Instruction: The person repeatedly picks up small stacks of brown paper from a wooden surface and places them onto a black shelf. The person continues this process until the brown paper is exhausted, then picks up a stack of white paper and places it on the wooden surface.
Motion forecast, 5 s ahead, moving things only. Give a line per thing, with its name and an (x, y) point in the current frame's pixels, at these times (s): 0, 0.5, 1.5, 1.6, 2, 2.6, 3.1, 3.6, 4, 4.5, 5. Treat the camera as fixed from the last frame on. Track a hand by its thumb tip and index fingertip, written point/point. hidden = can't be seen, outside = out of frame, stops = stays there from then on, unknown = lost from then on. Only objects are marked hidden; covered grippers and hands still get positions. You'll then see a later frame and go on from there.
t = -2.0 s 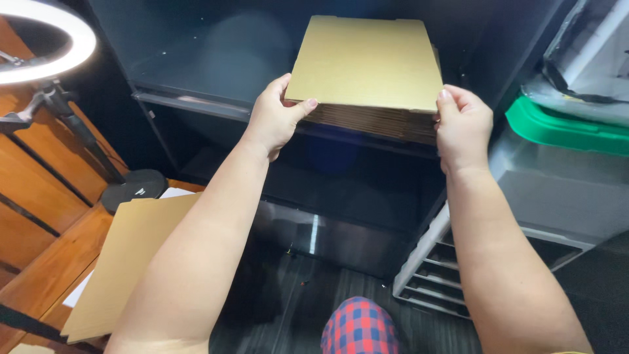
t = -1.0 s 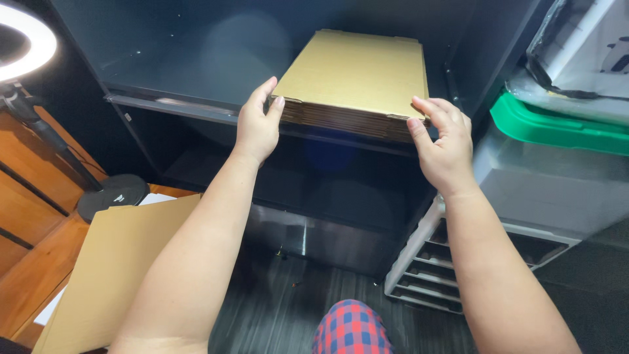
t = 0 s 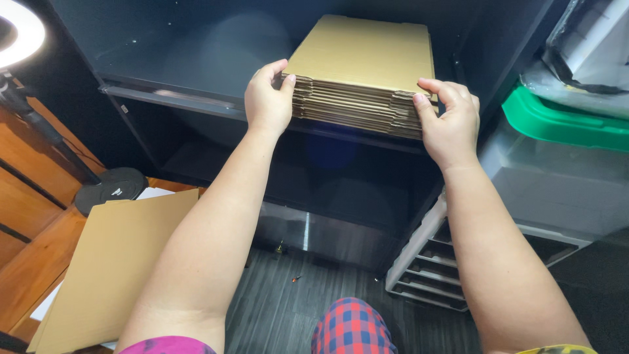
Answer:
flat brown cardboard sheet: (365, 53) (362, 53) (274, 76) stops
flat brown cardboard sheet: (116, 264) (116, 264) (116, 264) (116, 264) (110, 277) (108, 274) (105, 276) (102, 276) (106, 272) (110, 270) (110, 268)
left hand: (289, 77)/(287, 62) (291, 83)/(278, 62) (110, 320)/(87, 312) (110, 326)/(87, 319) (108, 338)/(80, 329) (93, 333)/(67, 330) (86, 333)/(61, 329) (87, 333)/(60, 330) (87, 330)/(62, 330) (100, 336)/(74, 336) (96, 340)/(67, 338)
right hand: (418, 96)/(420, 84) (417, 98)/(427, 78) (234, 233)/(231, 227) (220, 245)/(217, 240) (175, 298)/(183, 274) (167, 308)/(194, 266) (169, 307)/(192, 266) (167, 306)/(191, 270) (176, 300)/(196, 264) (190, 282)/(203, 254) (196, 272)/(207, 252)

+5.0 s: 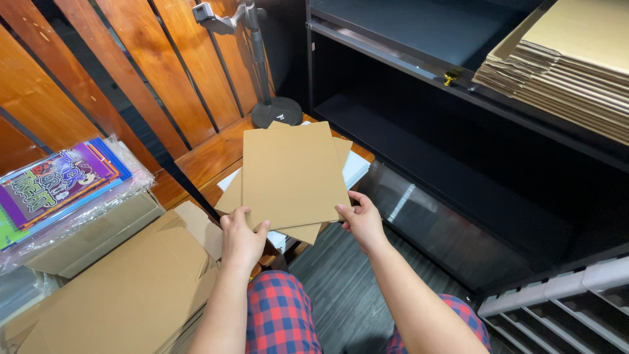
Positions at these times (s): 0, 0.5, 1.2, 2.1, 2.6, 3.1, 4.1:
flat brown cardboard sheet: (293, 174) (293, 175) (298, 154) (519, 13) outside outside outside
left hand: (266, 222)/(247, 212) (266, 222)/(238, 211) (270, 202)/(241, 191) (470, 72)/(420, 39) (553, 65)/(512, 31) (562, 57)/(509, 33) (553, 50)/(551, 28)
right hand: (339, 206)/(348, 194) (340, 207)/(349, 196) (351, 186)/(359, 174) outside outside outside outside

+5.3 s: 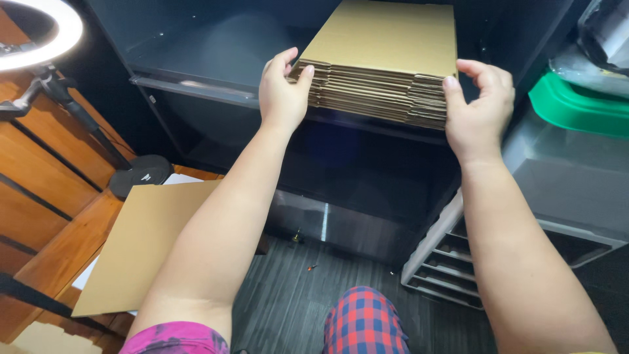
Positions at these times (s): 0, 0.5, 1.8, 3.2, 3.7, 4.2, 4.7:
flat brown cardboard sheet: (385, 35) (362, 43) stops
flat brown cardboard sheet: (143, 244) (143, 244) (156, 248) (154, 247) (155, 247) (155, 244) (160, 242)
left hand: (308, 68)/(297, 50) (231, 218)/(222, 204) (159, 300)/(142, 285) (157, 299)/(138, 284) (121, 292)/(91, 287) (123, 312)/(95, 307) (141, 319)/(111, 312)
right hand: (451, 80)/(460, 64) (352, 150)/(350, 143) (188, 277)/(218, 238) (191, 275)/(213, 242) (193, 288)/(220, 250) (213, 267)/(221, 249) (225, 250)/(229, 235)

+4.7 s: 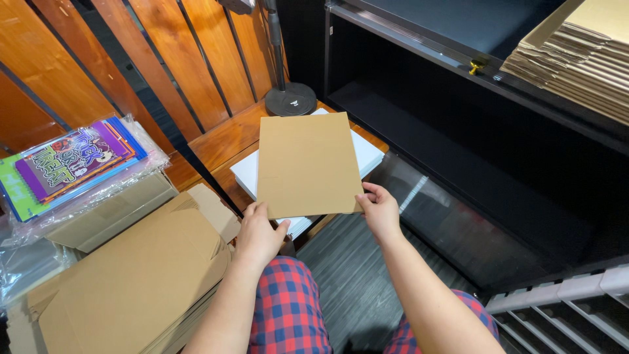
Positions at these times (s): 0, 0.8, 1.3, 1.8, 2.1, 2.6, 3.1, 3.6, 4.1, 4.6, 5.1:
flat brown cardboard sheet: (309, 164) (309, 163) (313, 144) (418, 41) outside outside outside outside outside outside outside
left hand: (288, 221)/(265, 204) (290, 216)/(268, 198) (287, 203)/(265, 184) (360, 118)/(342, 84) (485, 59)/(479, 31) (601, 41)/(598, 21) (609, 47)/(589, 15) (588, 35)/(588, 11) (598, 25)/(590, 6) (591, 23)/(590, 6) (592, 22)/(589, 8)
right hand: (358, 196)/(364, 184) (358, 195)/(362, 187) (368, 171)/(375, 162) (517, 93)/(520, 81) outside outside outside outside outside outside outside

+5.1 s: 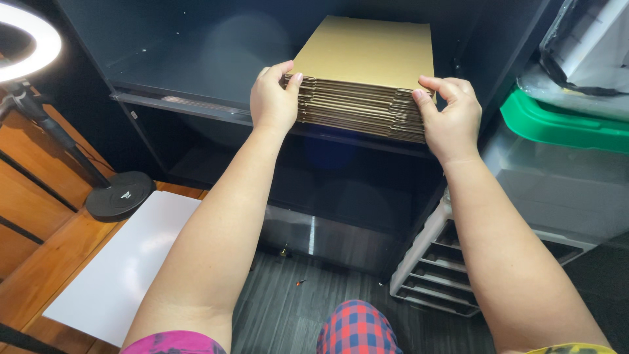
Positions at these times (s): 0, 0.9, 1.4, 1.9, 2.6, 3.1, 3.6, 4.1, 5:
left hand: (297, 74)/(293, 64) (227, 220)/(214, 196) (155, 310)/(131, 297) (153, 322)/(133, 308) (151, 319)/(132, 303) (112, 320)/(95, 307) (44, 337)/(28, 319) (53, 326)/(46, 310) (54, 326)/(39, 312)
right hand: (418, 91)/(421, 79) (396, 141)/(399, 128) (266, 219)/(264, 212) (192, 288)/(190, 272) (182, 317)/(169, 280) (181, 323)/(168, 283) stops

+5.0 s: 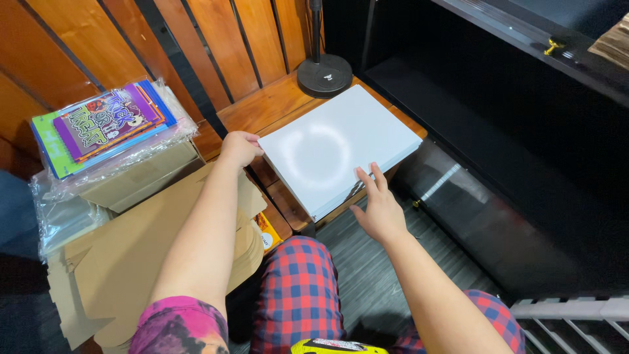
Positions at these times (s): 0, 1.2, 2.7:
left hand: (264, 155)/(258, 140) (300, 163)/(290, 165) (295, 179)/(270, 169)
right hand: (353, 210)/(358, 172) (353, 199)/(368, 173) (364, 195)/(366, 187)

